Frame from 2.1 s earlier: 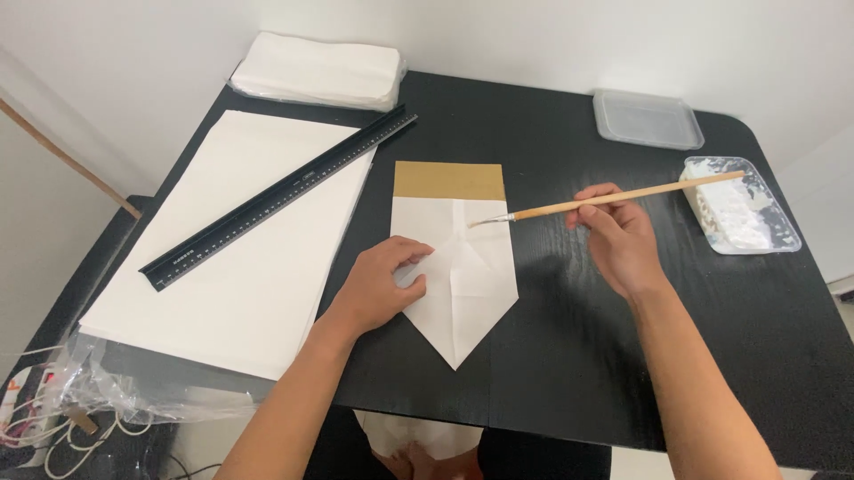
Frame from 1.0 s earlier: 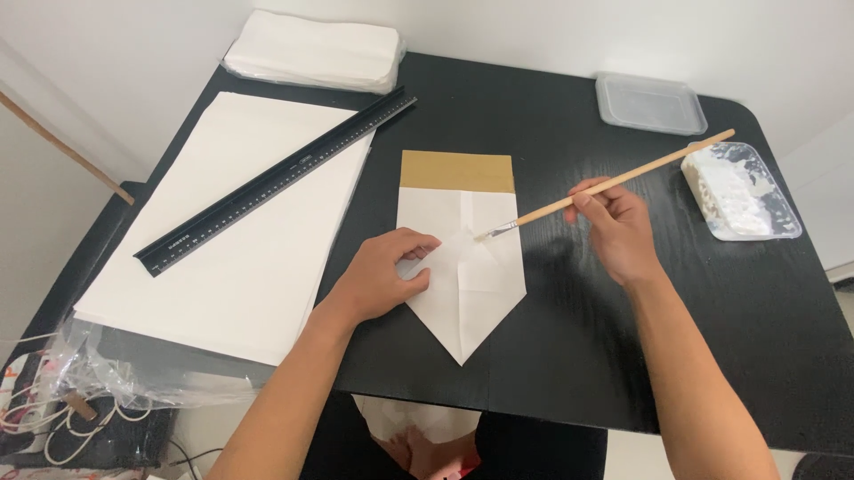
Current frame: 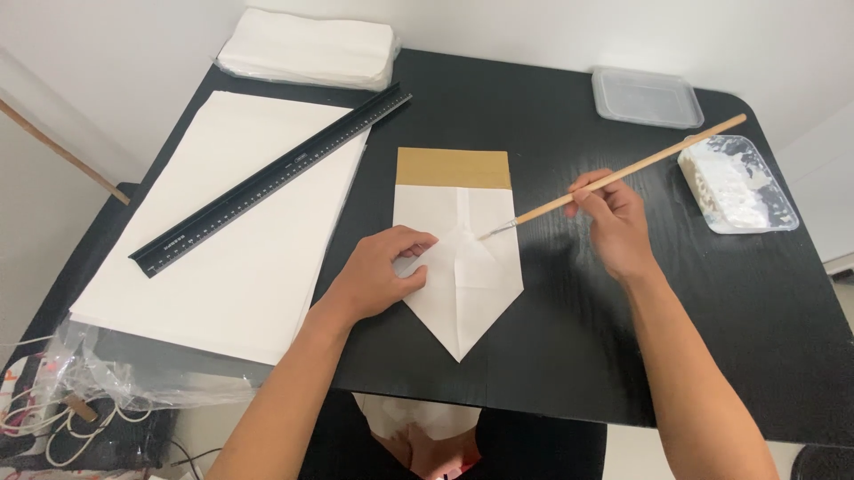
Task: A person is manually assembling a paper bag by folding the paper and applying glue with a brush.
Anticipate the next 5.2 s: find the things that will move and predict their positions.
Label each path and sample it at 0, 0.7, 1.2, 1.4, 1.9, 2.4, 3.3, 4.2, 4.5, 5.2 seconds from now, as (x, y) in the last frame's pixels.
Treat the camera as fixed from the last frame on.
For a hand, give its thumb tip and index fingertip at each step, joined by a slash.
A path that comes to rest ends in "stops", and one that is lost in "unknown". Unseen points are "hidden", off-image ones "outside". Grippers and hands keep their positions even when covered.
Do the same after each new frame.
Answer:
wooden-handled glue brush: (611, 177) (614, 177) (611, 179) (614, 180) (620, 181) (625, 180) (634, 179) (763, 229) (742, 238) (746, 239)
right hand: (577, 190)/(568, 190) (572, 198)/(565, 199) (568, 190)/(561, 190) (574, 187)/(565, 187) (580, 186)/(572, 185) (582, 199)/(576, 200) (587, 197)/(581, 199) (759, 219)/(738, 212) (757, 251)/(733, 211) (779, 232)/(832, 213)

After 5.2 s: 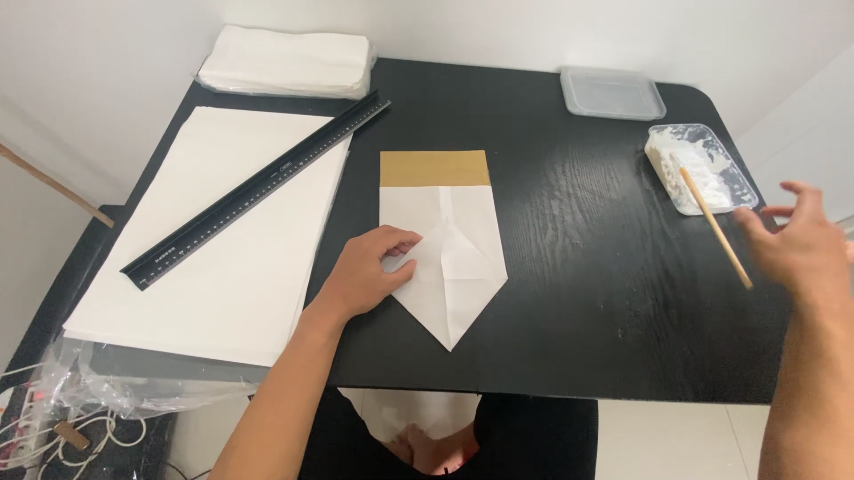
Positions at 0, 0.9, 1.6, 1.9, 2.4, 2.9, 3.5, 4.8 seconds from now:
left hand: (411, 263)/(419, 244) (410, 263)/(420, 244) (415, 263)/(418, 241) (416, 263)/(421, 238) (417, 262)/(428, 243) (417, 266)/(430, 254) (421, 269)/(429, 258) (423, 272)/(432, 264)
right hand: (737, 208)/(783, 188) (710, 214)/(733, 209) (471, 258)/(465, 230) (464, 256)/(465, 241) (459, 260)/(458, 247) (474, 273)/(457, 262) (465, 274)/(454, 257) (456, 286)/(449, 256)

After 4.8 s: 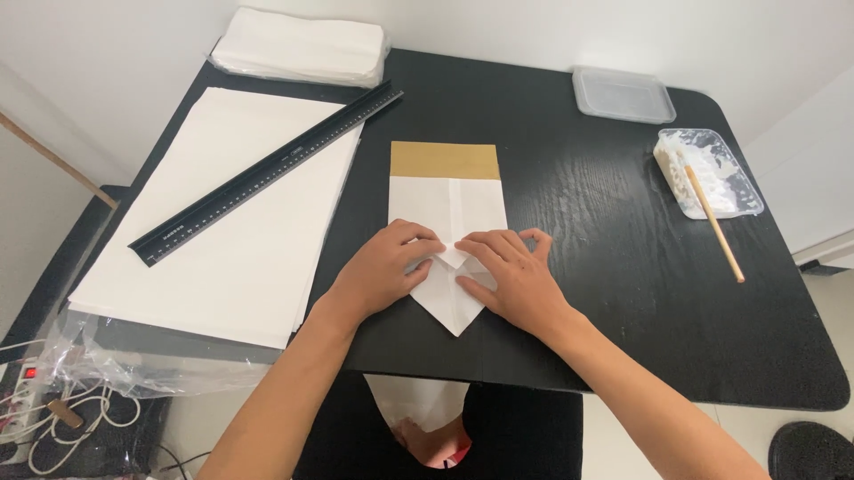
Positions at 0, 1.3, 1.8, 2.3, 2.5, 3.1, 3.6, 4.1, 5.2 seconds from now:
left hand: (431, 261)/(440, 253) (434, 272)/(442, 275) (436, 276)/(445, 278) (414, 248)/(421, 253) (430, 265)/(437, 271) (439, 275)/(443, 282) (439, 276)/(442, 282) (430, 265)/(435, 267) (438, 282)/(444, 282)
right hand: (464, 276)/(458, 246) (484, 282)/(463, 273) (507, 272)/(479, 262) (490, 283)/(461, 281) (489, 285)/(460, 283) (489, 286)/(459, 287) (507, 282)/(473, 265) (493, 289)/(461, 285) (505, 316)/(483, 298)

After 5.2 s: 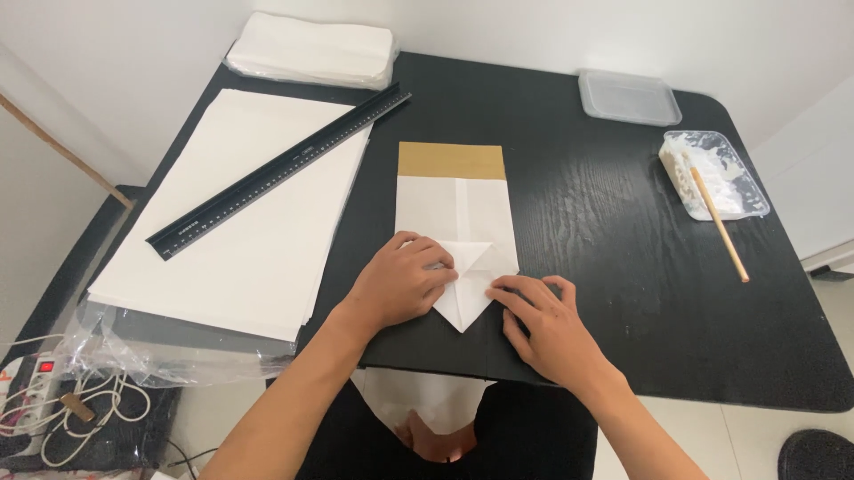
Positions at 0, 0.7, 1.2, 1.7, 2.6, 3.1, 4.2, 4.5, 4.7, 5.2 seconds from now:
left hand: (444, 278)/(450, 279) (445, 317)/(456, 317) (460, 317)/(472, 318) (438, 340)/(458, 331) (438, 337)/(456, 337) (439, 290)/(457, 280) (436, 326)/(446, 300) (447, 367)/(451, 326) (447, 363)/(455, 327) (438, 338)/(448, 322)
right hand: (509, 312)/(488, 295) (508, 320)/(491, 299) (511, 320)/(489, 291) (509, 324)/(491, 294) (477, 358)/(460, 335) (488, 324)/(473, 309) (506, 332)/(492, 289) (501, 344)/(491, 298) (490, 353)/(472, 320) (479, 359)/(464, 332)

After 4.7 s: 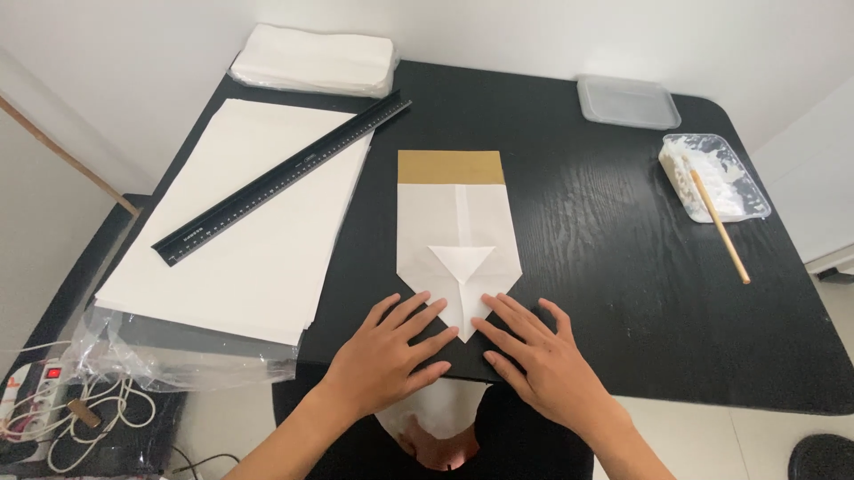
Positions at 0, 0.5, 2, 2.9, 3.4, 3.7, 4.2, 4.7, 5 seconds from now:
white paper bag with brown band: (458, 235) (456, 238) (459, 240) (460, 238) (458, 236) (459, 235) (459, 233) (458, 237) (456, 254)
left hand: (448, 366)/(455, 330) (439, 341)/(448, 325) (436, 340)/(445, 321) (435, 340)/(444, 326) (503, 333)/(502, 311) (502, 343)/(500, 312) (485, 363)/(481, 350) (472, 363)/(454, 319) (475, 381)/(464, 342)
right hand: (490, 355)/(472, 323) (479, 361)/(464, 335) (475, 369)/(466, 347) (501, 344)/(484, 330) (523, 337)/(509, 300) (528, 334)/(505, 295) (524, 331)/(503, 296) (503, 338)/(494, 306) (503, 359)/(500, 328)

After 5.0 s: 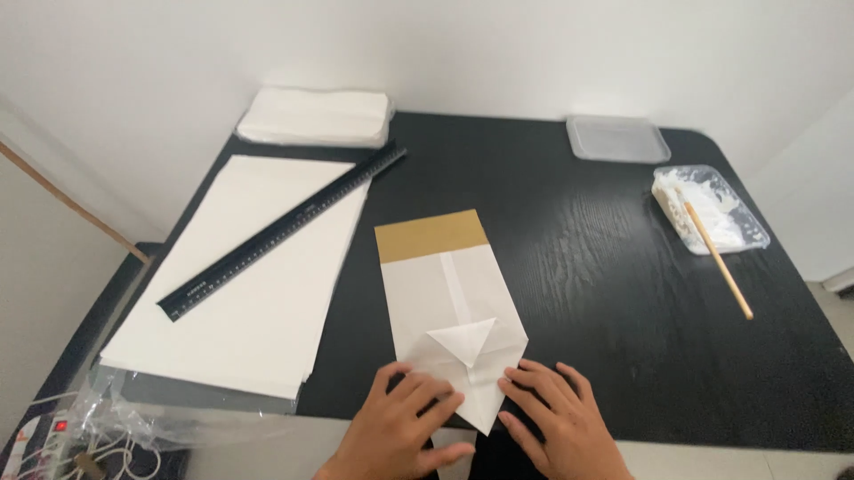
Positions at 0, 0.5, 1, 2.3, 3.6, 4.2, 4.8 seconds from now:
white paper bag with brown band: (450, 308) (448, 319) (453, 303) (462, 271) (462, 273) (469, 308) (469, 335)
left hand: (472, 445)/(461, 401) (468, 408)/(461, 373) (465, 385)/(464, 353) (442, 361)/(446, 349) (465, 365)/(476, 341) (475, 419)/(474, 393) (463, 427)/(470, 428)
right hand: (504, 417)/(499, 384) (498, 400)/(469, 373) (505, 376)/(470, 356) (509, 347)/(475, 323) (510, 397)/(482, 384) (479, 442)/(490, 426) (489, 446)/(485, 426)

